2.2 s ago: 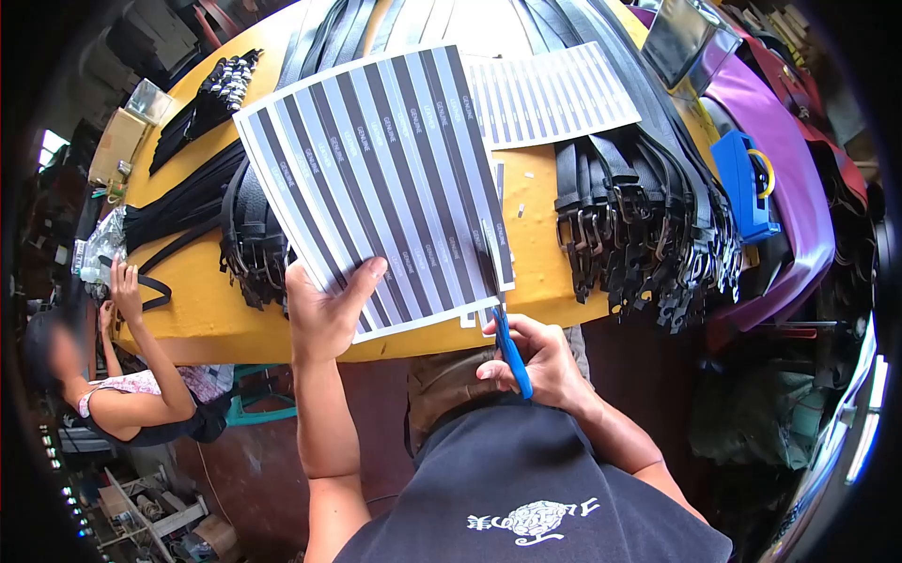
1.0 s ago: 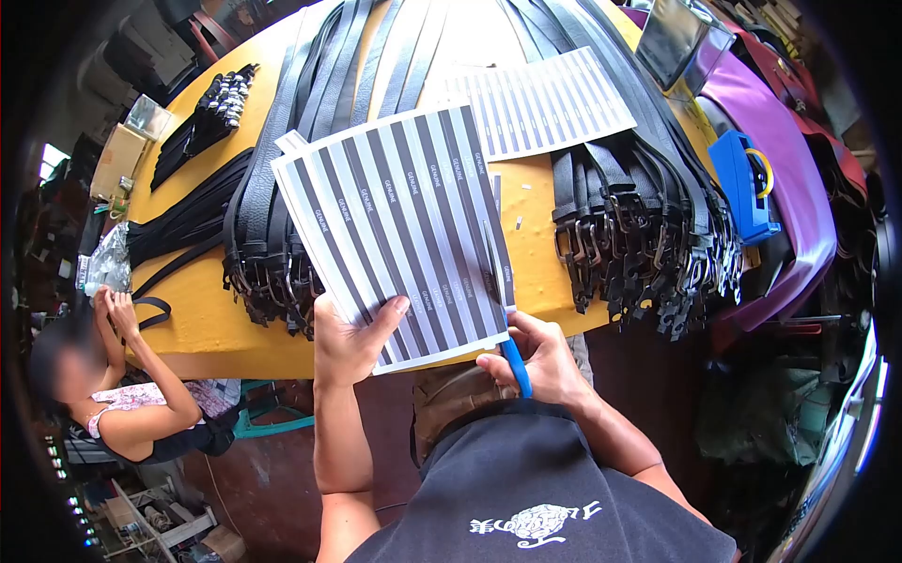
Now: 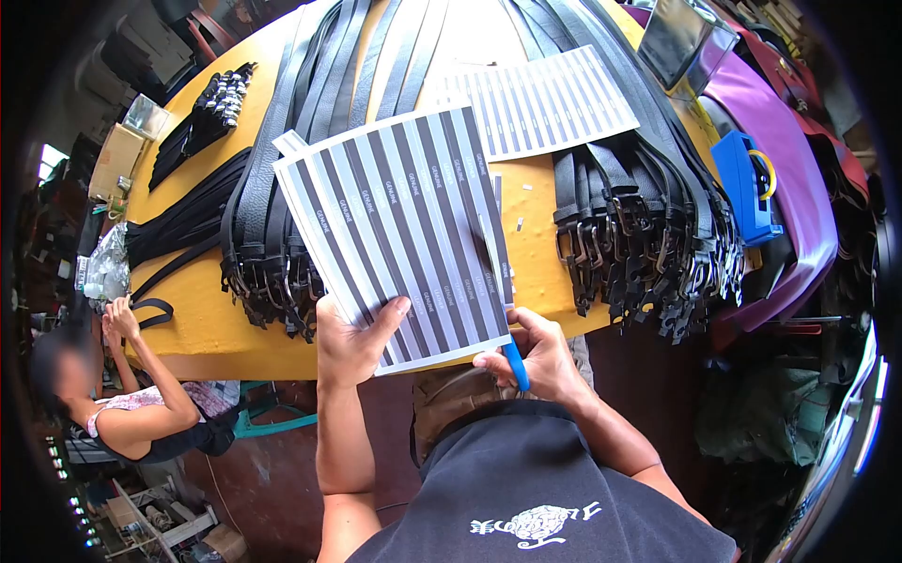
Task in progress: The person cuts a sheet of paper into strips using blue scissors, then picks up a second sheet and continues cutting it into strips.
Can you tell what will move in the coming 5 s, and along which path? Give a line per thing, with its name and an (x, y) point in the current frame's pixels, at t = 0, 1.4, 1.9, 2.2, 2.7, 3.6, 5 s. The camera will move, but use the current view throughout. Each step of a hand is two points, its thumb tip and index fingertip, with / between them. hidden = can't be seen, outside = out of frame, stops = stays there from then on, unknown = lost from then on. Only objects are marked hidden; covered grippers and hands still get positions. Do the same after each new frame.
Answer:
black-striped label sheet: (404, 236) (424, 275) (421, 273) (422, 274) (422, 274) (425, 278) (429, 301)
left hand: (399, 299)/(397, 287) (420, 332)/(417, 315) (419, 332)/(416, 315) (420, 332)/(416, 315) (419, 333)/(416, 314) (393, 279)/(394, 268) (398, 300)/(400, 294)
right hand: (477, 361)/(491, 325) (486, 351)/(488, 290) (484, 360)/(485, 294) (485, 357)/(484, 299) (487, 347)/(487, 301) (492, 349)/(495, 296) (485, 353)/(485, 297)

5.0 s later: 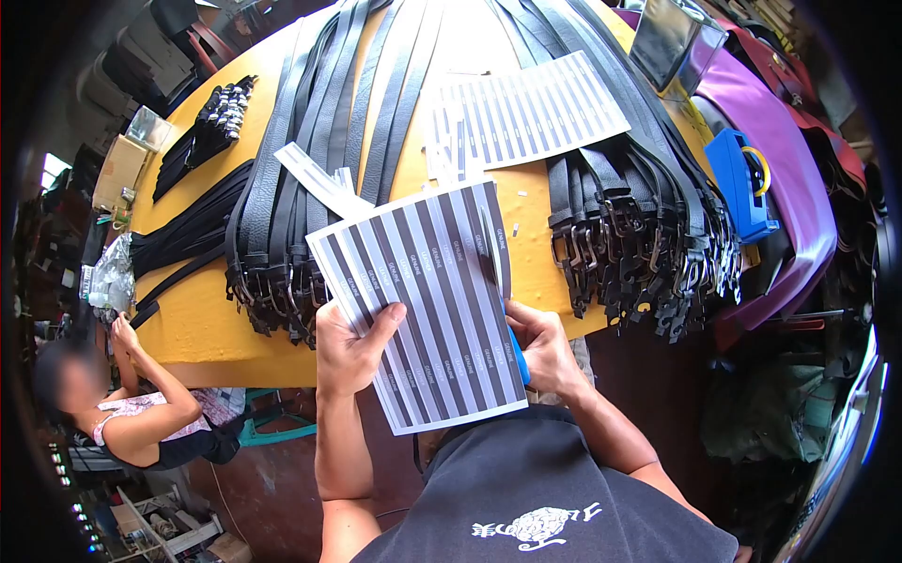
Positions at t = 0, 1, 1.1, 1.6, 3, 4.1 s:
blue-handled scissors: (505, 307) (503, 302) (503, 302) (502, 300) (491, 251) (484, 350)
black-striped label sheet: (426, 304) (424, 306) (424, 306) (424, 309) (413, 308) (360, 228)
left hand: (396, 304)/(398, 298) (396, 309)/(395, 299) (396, 309)/(395, 299) (397, 310)/(394, 303) (387, 308)/(388, 296) (364, 280)/(361, 267)
right hand: (482, 355)/(482, 300) (479, 358)/(480, 302) (480, 357)/(479, 303) (481, 351)/(482, 302) (475, 293)/(476, 273) (473, 421)/(469, 363)

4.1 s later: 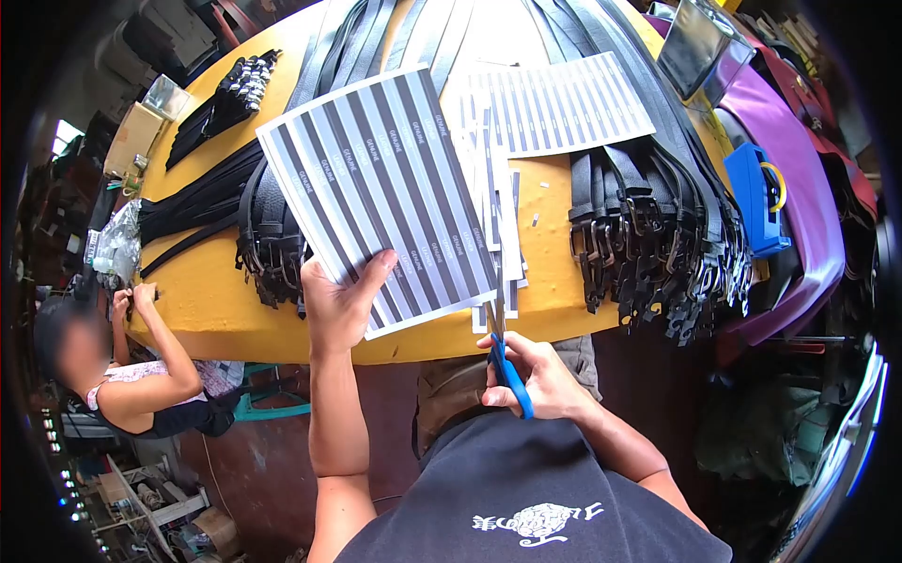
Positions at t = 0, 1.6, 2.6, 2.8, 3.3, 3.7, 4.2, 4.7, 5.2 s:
blue-handled scissors: (499, 335) (496, 331) (495, 324) (495, 322) (493, 321) (500, 321) (500, 318) stops
black-striped label sheet: (386, 200) (393, 210) (385, 209) (385, 208) (383, 209) (399, 217) stops
left hand: (387, 252)/(384, 240) (399, 260)/(395, 248) (394, 260)/(392, 252) (394, 258)/(392, 250) (393, 262)/(389, 252) (406, 271)/(401, 257) (410, 274)/(407, 267) stops
right hand: (483, 406)/(482, 347) (477, 394)/(481, 338) (480, 383)/(483, 340) (480, 382)/(482, 340) (480, 383)/(481, 341) (479, 380)/(482, 338) (478, 372)/(486, 338) (479, 368)/(483, 334) (478, 368)/(480, 326)

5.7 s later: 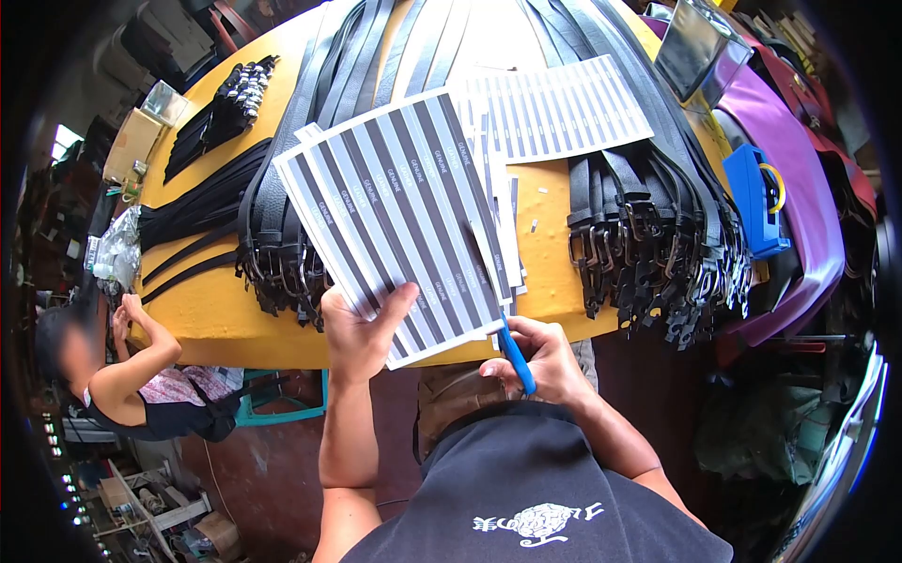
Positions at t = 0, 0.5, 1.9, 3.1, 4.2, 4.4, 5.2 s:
black-striped label sheet: (402, 227) (410, 244) (431, 280) (434, 278) (445, 310) (446, 314) (451, 332)
left hand: (405, 282)/(403, 275) (414, 283)/(408, 272) (435, 317)/(432, 303) (420, 289)/(417, 276) (435, 312)/(434, 300) unknown
right hand: (483, 373)/(485, 331) (488, 365)/(508, 328) (488, 370)/(486, 310) (497, 359)/(494, 316) (491, 359)/(488, 309) stops

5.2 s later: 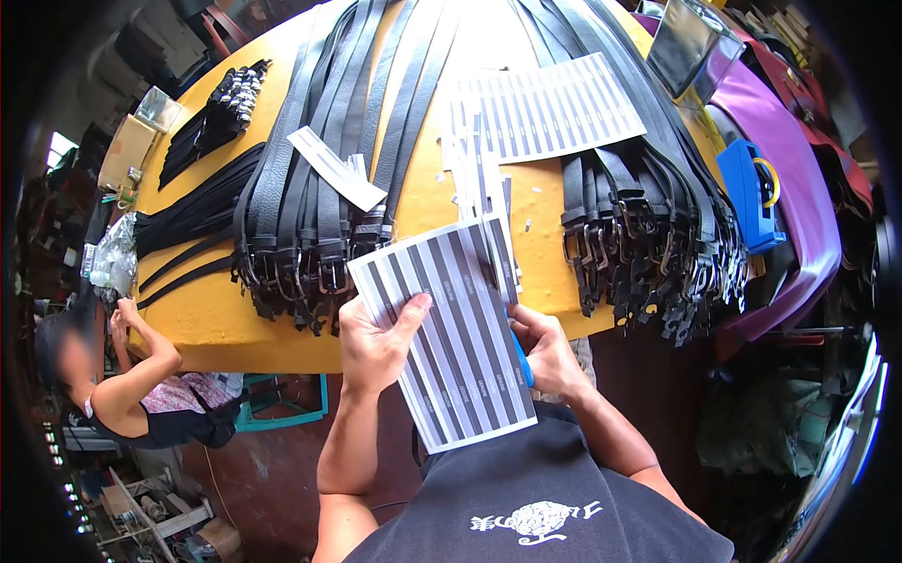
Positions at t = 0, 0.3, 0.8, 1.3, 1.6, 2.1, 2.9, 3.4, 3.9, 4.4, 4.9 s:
blue-handled scissors: (507, 310) (506, 308) (505, 306) (501, 300) (496, 292) (500, 237) (512, 306) (497, 346) (507, 307) stops
black-striped label sheet: (447, 334) (450, 340) (448, 336) (443, 336) (439, 323) (415, 280) (383, 244) (380, 235) (436, 297) stops
left hand: (421, 296)/(421, 287) (426, 305)/(425, 296) (423, 303)/(424, 292) (420, 301)/(421, 291) (413, 279)/(417, 269) (384, 244)/(386, 237) (394, 281)/(389, 264) (390, 276)/(386, 260) (433, 332)/(434, 321) (437, 336)/(438, 327) (436, 337)/(437, 328)
right hand: (488, 354)/(487, 311) (486, 352)/(484, 306) (485, 350)/(482, 303) (483, 348)/(480, 306) (476, 328)/(475, 295) (482, 276)/(483, 262) (490, 360)/(493, 320) (483, 405)/(483, 357) (486, 364)/(482, 311) (495, 354)/(485, 314) (488, 349)/(485, 309)

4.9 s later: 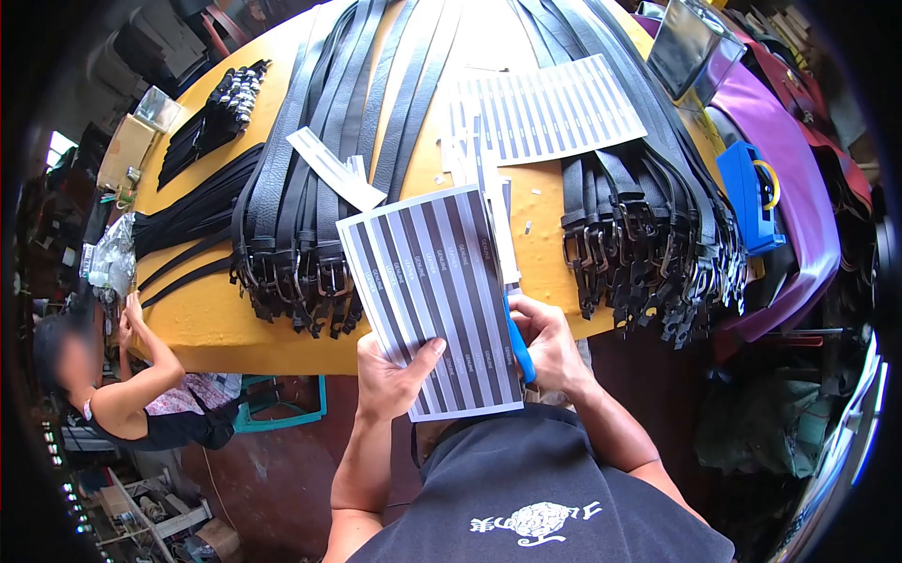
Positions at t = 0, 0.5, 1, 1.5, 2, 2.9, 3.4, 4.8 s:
blue-handled scissors: (507, 304) (508, 302) (510, 301) (508, 298) (509, 297) (510, 292) (537, 283) (485, 354)
black-striped label sheet: (434, 303) (440, 316) (443, 317) (441, 317) (442, 318) (444, 315) (413, 290) (383, 241)
left hand: (436, 340)/(437, 331) (439, 350)/(442, 338) (443, 352)/(445, 340) (444, 352)/(447, 339) (446, 351)/(448, 341) (444, 352)/(447, 339) (416, 328)/(415, 318) (395, 275)/(393, 266)
right hand: (488, 352)/(485, 312) (485, 352)/(484, 306) (487, 351)/(485, 305) (486, 350)/(485, 302) (485, 351)/(484, 302) (483, 343)/(483, 302) (505, 338)/(510, 298) (471, 421)/(468, 358)

